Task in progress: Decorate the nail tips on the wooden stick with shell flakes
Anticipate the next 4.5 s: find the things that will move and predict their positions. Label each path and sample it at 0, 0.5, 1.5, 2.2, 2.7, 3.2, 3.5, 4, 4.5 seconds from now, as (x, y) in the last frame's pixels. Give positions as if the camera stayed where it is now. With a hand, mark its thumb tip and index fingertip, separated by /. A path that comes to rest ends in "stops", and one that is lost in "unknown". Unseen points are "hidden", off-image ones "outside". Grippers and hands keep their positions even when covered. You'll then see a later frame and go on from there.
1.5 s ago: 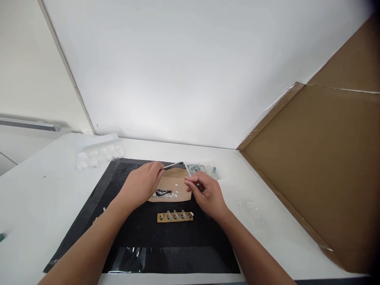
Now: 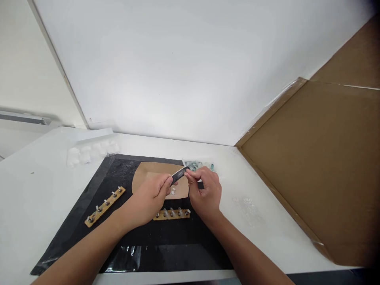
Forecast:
black nail file: (177, 176) (179, 174) (179, 173) (165, 167) (165, 171) (164, 175) stops
translucent nail tip: (186, 172) (187, 169) (183, 171) (181, 175) (179, 177) (180, 189) (179, 188) (165, 204) (158, 213)
left hand: (174, 176)/(172, 191) (175, 179)/(171, 192) (174, 179)/(169, 192) (162, 174)/(162, 162) (179, 178)/(182, 179) (182, 185)/(178, 184) (181, 185)/(174, 185) (159, 157)/(160, 165) (157, 162)/(162, 171)
right hand: (189, 171)/(188, 178) (188, 171)/(189, 179) (185, 171)/(188, 181) (183, 174)/(185, 176) (183, 177)/(187, 185) (178, 187)/(186, 192) (175, 190)/(179, 185) (161, 213)/(165, 199) (154, 223)/(158, 207)

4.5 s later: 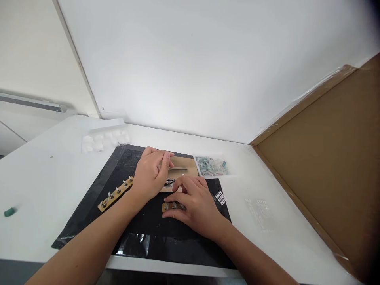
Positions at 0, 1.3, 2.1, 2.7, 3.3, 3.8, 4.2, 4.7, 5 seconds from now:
left hand: (169, 154)/(173, 164) (171, 158)/(174, 165) (168, 159)/(171, 160) (168, 160)/(171, 159) (168, 160)/(170, 158) (168, 161)/(170, 158) (165, 160)/(165, 159) (169, 160)/(168, 160) (181, 168)/(177, 175)
right hand: (162, 215)/(167, 200) (164, 218)/(167, 199) (168, 213)/(167, 211) (167, 211)/(168, 207) (166, 205)/(171, 214) (165, 206)/(170, 214) (169, 207)/(168, 211) (168, 215)/(172, 213) (204, 179)/(199, 183)

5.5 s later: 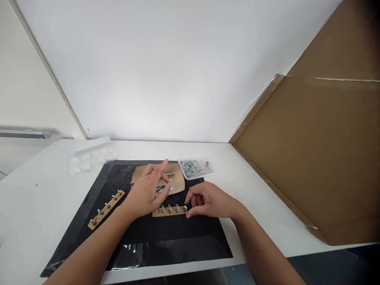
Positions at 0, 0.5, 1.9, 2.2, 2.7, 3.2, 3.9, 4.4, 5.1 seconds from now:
small metal nail holder with white top: (185, 208) (185, 204) (177, 187) (173, 181) (176, 183) (177, 182) (178, 184) (177, 189) (176, 187)
left hand: (169, 184)/(172, 161) (181, 221)/(178, 202) (173, 189)/(179, 185) (173, 183)/(175, 179) (170, 184)/(176, 181) (169, 181)/(174, 181) (170, 182)/(177, 182) (174, 190)/(176, 191) (172, 187)/(177, 187)
right hand: (185, 218)/(187, 207) (183, 210)/(186, 207) (179, 188)/(177, 191) (174, 181)/(174, 187) (177, 182)/(175, 186) (178, 183)/(176, 184) (179, 185)/(178, 188) (178, 191)/(179, 194) (177, 188)/(179, 192)

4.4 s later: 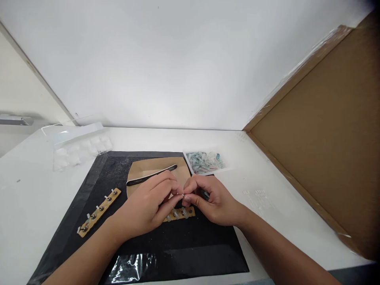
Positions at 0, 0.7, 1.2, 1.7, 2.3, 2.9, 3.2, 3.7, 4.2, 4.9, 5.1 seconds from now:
right hand: (184, 197)/(185, 200) (184, 196)/(186, 199) (179, 204)/(184, 201) (181, 206)/(186, 202) (183, 204)/(186, 201) (182, 207)/(185, 203) (182, 206)/(185, 203) (181, 204)/(185, 201) (179, 207)/(183, 204) (186, 205)/(186, 204) (187, 204)/(184, 202)

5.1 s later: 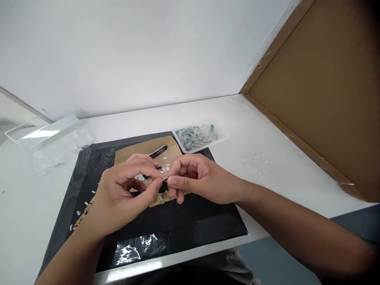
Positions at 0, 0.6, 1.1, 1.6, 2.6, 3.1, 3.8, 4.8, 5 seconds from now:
left hand: (160, 182)/(165, 182) (162, 185)/(166, 190) (161, 186)/(164, 188) (160, 177)/(165, 174) (162, 179)/(166, 178) (164, 182)/(171, 180) (163, 183)/(168, 185) (164, 184)/(169, 180) (161, 183)/(167, 181)
right hand: (167, 188)/(169, 185) (166, 189)/(167, 187) (171, 183)/(165, 187) (167, 182)/(168, 178) (171, 182)/(169, 177) (175, 175)/(180, 184) (175, 184)/(178, 187) (171, 183)/(172, 185) (170, 181)/(170, 184)

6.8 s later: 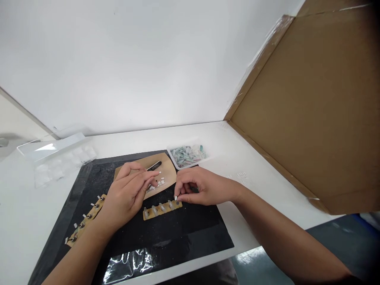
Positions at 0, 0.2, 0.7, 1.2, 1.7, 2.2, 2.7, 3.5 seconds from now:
wooden stick with nail tips: (163, 209) (163, 209) (163, 209) (161, 210) (162, 208) (183, 148) (229, 131) (164, 217)
translucent nail tip: (147, 212) (147, 212) (147, 212) (145, 214) (145, 216) (168, 141) (221, 122) hidden
small metal nail holder with white top: (176, 199) (179, 201) (178, 202) (179, 204) (180, 198) (201, 148) (239, 135) (181, 203)
left hand: (149, 180)/(160, 172) (147, 178)/(158, 166) (147, 179)/(159, 166) (144, 179)/(142, 151) (146, 181)/(145, 154) (124, 170)/(96, 148) (143, 179)/(136, 174) (173, 251)/(168, 205)
right hand: (179, 199)/(177, 198) (181, 203)/(179, 203) (181, 203)/(178, 204) (180, 216)/(175, 201) (181, 208)/(177, 200) (196, 155)/(196, 150) (233, 135)/(234, 134) (182, 214)/(179, 204)

